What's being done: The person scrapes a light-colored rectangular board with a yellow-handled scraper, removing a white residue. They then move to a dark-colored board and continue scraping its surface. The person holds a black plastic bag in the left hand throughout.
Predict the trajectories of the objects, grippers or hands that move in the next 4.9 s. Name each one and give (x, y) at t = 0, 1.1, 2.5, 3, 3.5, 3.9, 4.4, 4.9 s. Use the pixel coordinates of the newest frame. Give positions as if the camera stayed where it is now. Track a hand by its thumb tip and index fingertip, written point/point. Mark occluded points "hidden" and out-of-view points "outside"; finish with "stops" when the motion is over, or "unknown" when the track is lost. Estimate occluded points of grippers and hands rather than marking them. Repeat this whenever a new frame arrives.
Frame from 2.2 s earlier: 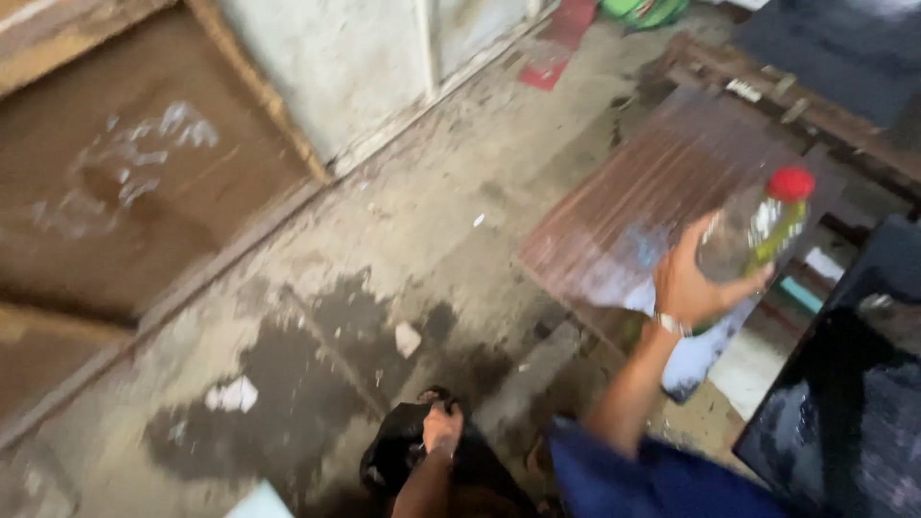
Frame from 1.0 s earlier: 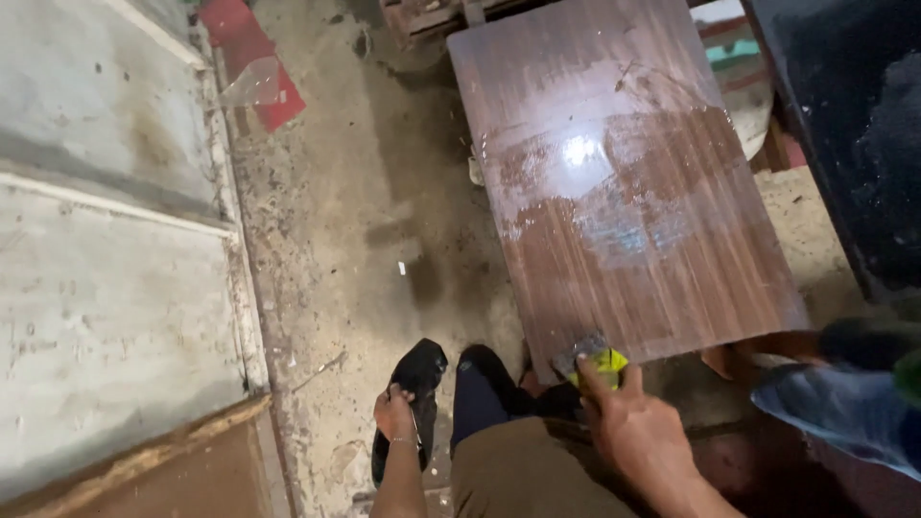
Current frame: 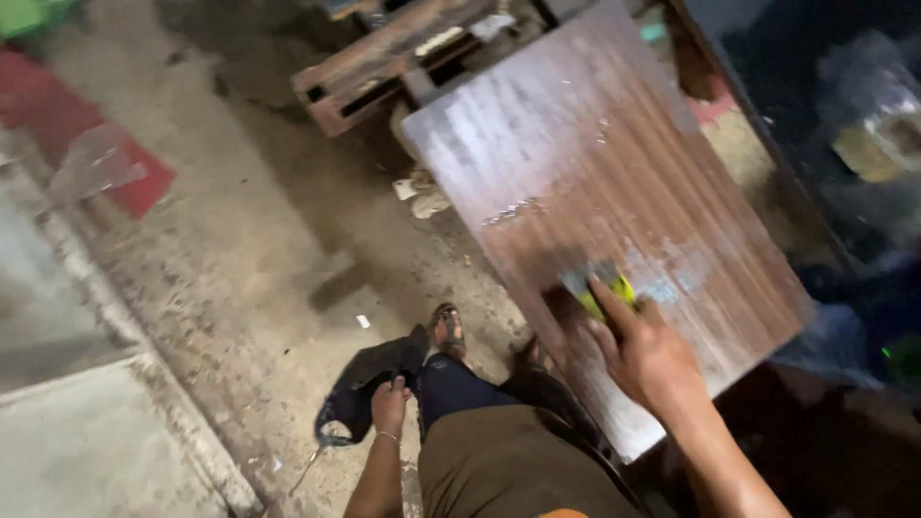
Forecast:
yellow-handled metal scraper: (603, 292) (670, 333) (646, 331) (632, 308) (679, 331) (680, 328) (690, 310) (689, 307)
black plastic bag: (367, 380) (389, 371) (370, 326) (374, 327) (379, 333) (384, 326) (387, 325) (395, 332)
left hand: (400, 377)/(406, 394) (419, 383)/(429, 398) (403, 357)/(409, 377) (401, 353)/(408, 376) (406, 360)/(413, 382) (408, 355)/(414, 378) (410, 359)/(414, 380) (417, 369)/(423, 393)
right hand: (593, 328)/(595, 283) (657, 362)/(660, 324) (620, 345)/(634, 318) (613, 313)/(620, 309) (665, 341)/(679, 309) (680, 339)/(677, 318) (675, 322)/(684, 294) (676, 320)/(682, 290)

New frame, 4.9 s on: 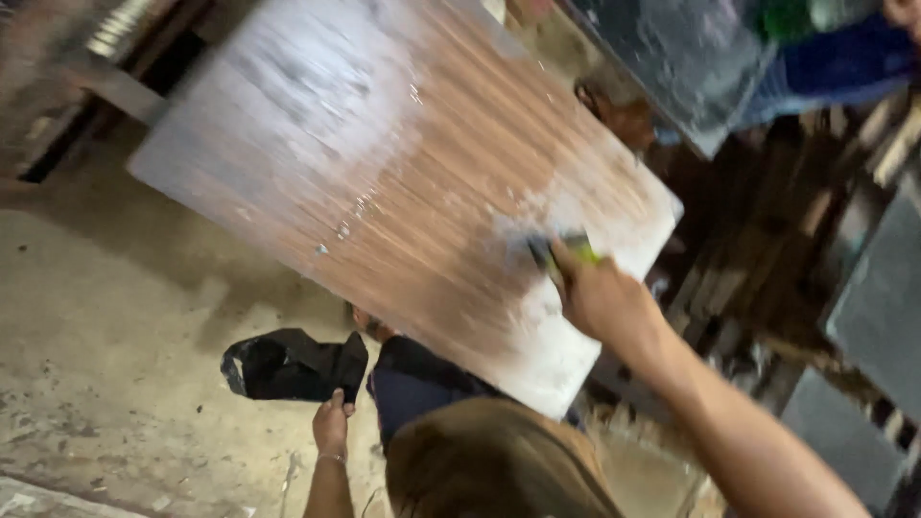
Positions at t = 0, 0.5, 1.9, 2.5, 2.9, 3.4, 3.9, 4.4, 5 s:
yellow-handled metal scraper: (566, 255) (575, 265) (578, 191) (577, 188) (553, 217) (563, 232) (542, 218) (544, 215) (551, 213)
black plastic bag: (295, 366) (303, 386) (377, 422) (407, 426) (392, 421) (370, 396) (374, 389) (372, 406) (370, 397)
left hand: (338, 391)/(355, 409) (346, 398)/(362, 408) (407, 417)/(417, 421) (429, 402)/(446, 409) (419, 399)/(440, 407) (413, 397)/(432, 405) stops
right hand: (557, 273)/(554, 237) (571, 292)/(562, 247) (584, 215)/(557, 187) (582, 208)/(549, 179) (577, 247)/(534, 218) (614, 253)/(544, 232) (555, 252)/(518, 223) (559, 243)/(519, 214) (572, 219)/(527, 208)

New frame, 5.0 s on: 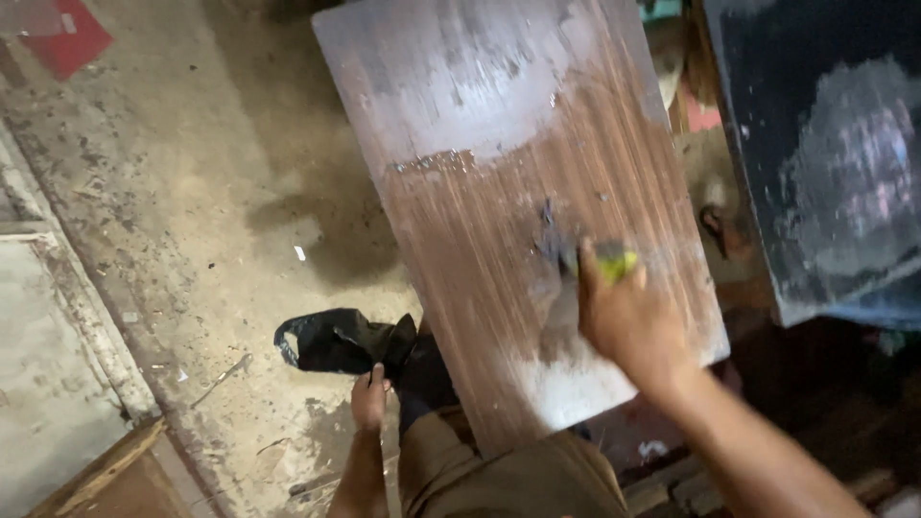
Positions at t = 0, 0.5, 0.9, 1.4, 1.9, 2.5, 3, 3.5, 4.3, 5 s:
yellow-handled metal scraper: (602, 263) (561, 252) (569, 272) (659, 369) (729, 374) (699, 214) (661, 208) (690, 234) (640, 260) (634, 284)
black plastic bag: (343, 341) (339, 343) (336, 348) (334, 353) (365, 343) (352, 339) (349, 315) (358, 307) (377, 352) (386, 367)
left hand: (377, 366)/(388, 383) (374, 372)/(385, 391) (368, 371)/(382, 386) (372, 368)/(384, 391) (395, 378)/(401, 402) (399, 377)/(407, 382) (405, 367)/(408, 369) (413, 372)/(420, 371) (434, 391)/(442, 390) (438, 391)/(446, 401)
right hand: (617, 280)/(584, 245) (573, 285)/(547, 239) (589, 301)/(543, 262) (657, 411)/(645, 369) (713, 404)/(718, 367) (682, 238)/(684, 211) (679, 237)/(642, 198) (694, 255)/(654, 221) (649, 306)/(620, 270) (637, 323)/(608, 289)

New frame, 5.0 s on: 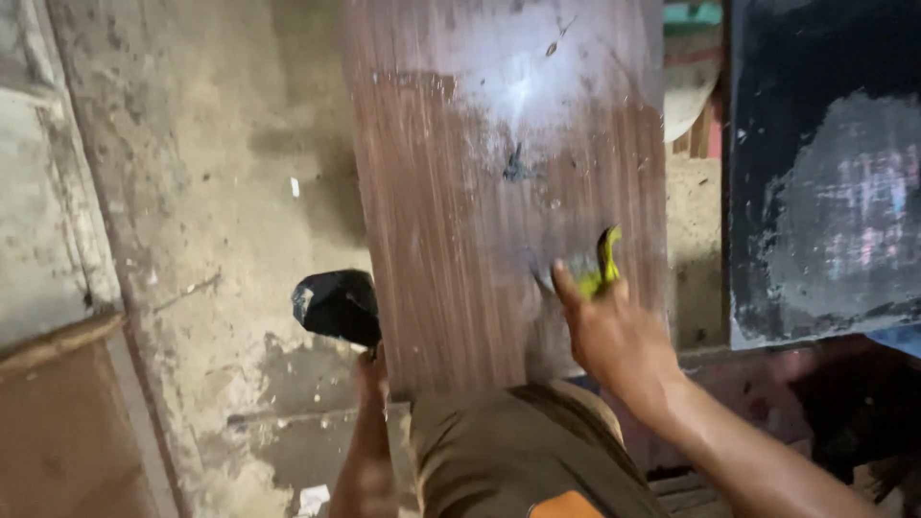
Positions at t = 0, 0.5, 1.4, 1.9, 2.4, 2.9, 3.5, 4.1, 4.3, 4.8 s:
yellow-handled metal scraper: (586, 276) (573, 278) (572, 256) (567, 263) (560, 308) (644, 242) (562, 71) (391, 19) (418, 124) (488, 191)
black plastic bag: (337, 307) (347, 302) (351, 300) (337, 302) (335, 301) (335, 306) (348, 339) (336, 365) (329, 360) (349, 362)
left hand: (378, 347)/(384, 360) (363, 343)/(356, 354) (362, 346)/(358, 355) (360, 344)/(358, 354) (359, 346)/(354, 353) (346, 351)/(340, 357) (371, 382)/(363, 392) (362, 421)/(367, 405) (370, 420)/(375, 410) (389, 417)/(390, 406)
right hand: (576, 314)/(561, 275) (554, 311)/(548, 273) (550, 295)/(551, 255) (543, 297)/(544, 255) (538, 351)/(542, 306) (658, 277)/(652, 217) (593, 94)/(536, 54) outside/(366, 24) (464, 108)/(399, 138) (558, 176)/(492, 207)

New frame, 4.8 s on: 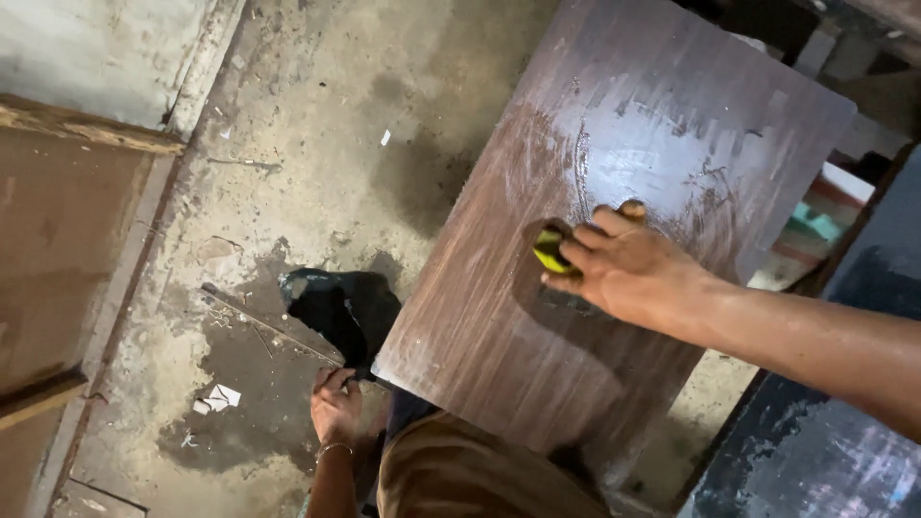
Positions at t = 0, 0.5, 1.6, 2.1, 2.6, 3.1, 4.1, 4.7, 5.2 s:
yellow-handled metal scraper: (557, 252) (564, 260) (632, 218) (693, 212) (755, 217) (789, 274) (727, 288) (699, 280) (581, 290)
black plastic bag: (343, 314) (318, 315) (344, 298) (337, 300) (314, 309) (318, 307) (327, 315) (324, 316) (289, 298)
left hand: (347, 382)/(353, 372) (342, 371)/(348, 359) (340, 377)/(349, 364) (320, 385)/(326, 373) (327, 376)/(331, 368) (330, 374)/(336, 366) (340, 395)/(344, 381) (324, 386)/(325, 384) (251, 357)/(249, 348)
right hand: (623, 276)/(552, 266) (618, 292)/(563, 276) (698, 234)/(619, 206) (753, 233)/(673, 208) (768, 256)/(768, 162) (802, 311)/(786, 235) (748, 334)/(748, 271) (777, 306)/(685, 273) (582, 286)/(582, 264)

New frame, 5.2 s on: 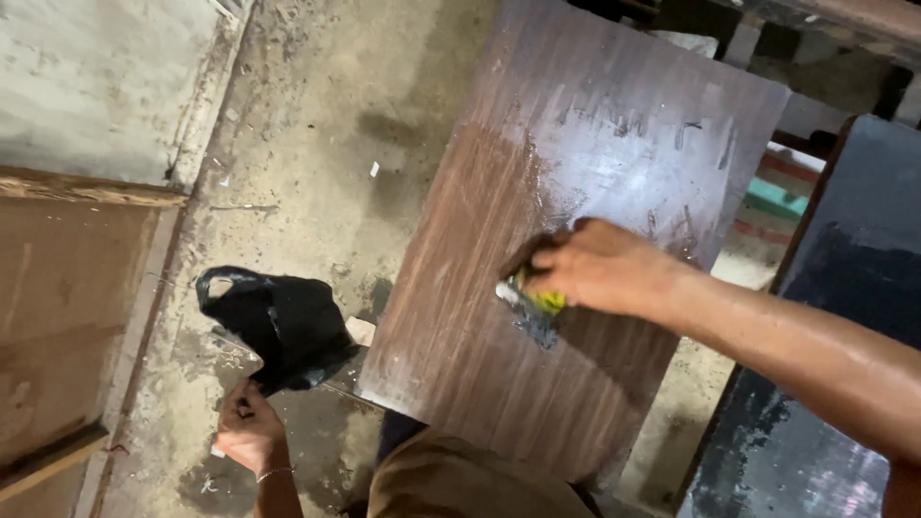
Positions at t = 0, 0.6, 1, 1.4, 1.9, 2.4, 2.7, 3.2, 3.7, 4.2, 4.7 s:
yellow-handled metal scraper: (535, 292) (626, 330) (569, 359) (509, 324) (379, 244) (359, 249) (411, 274) (561, 347) (548, 386) (558, 380) (545, 365)
black plastic bag: (281, 328) (292, 291) (334, 243) (350, 204) (328, 198) (319, 199) (344, 215) (377, 237) stops
left hand: (246, 388)/(244, 379) (239, 332)/(167, 309) (288, 298)/(233, 241) (306, 284)/(258, 202) (298, 293)/(238, 208) (294, 307)/(245, 216) (310, 305)/(268, 215) (343, 303)/(311, 226) (341, 307)/(302, 233) (332, 298)/(310, 222) (329, 292)/(310, 215)
right hand: (531, 288)/(538, 267) (682, 337)/(653, 325) (586, 389)/(579, 344) (513, 364)/(515, 329) (391, 268)/(401, 257) (372, 280)/(375, 248) (420, 314)/(419, 259) (570, 373)/(569, 331) (540, 417)/(553, 372) (540, 410)/(566, 375) (530, 398)/(551, 365)

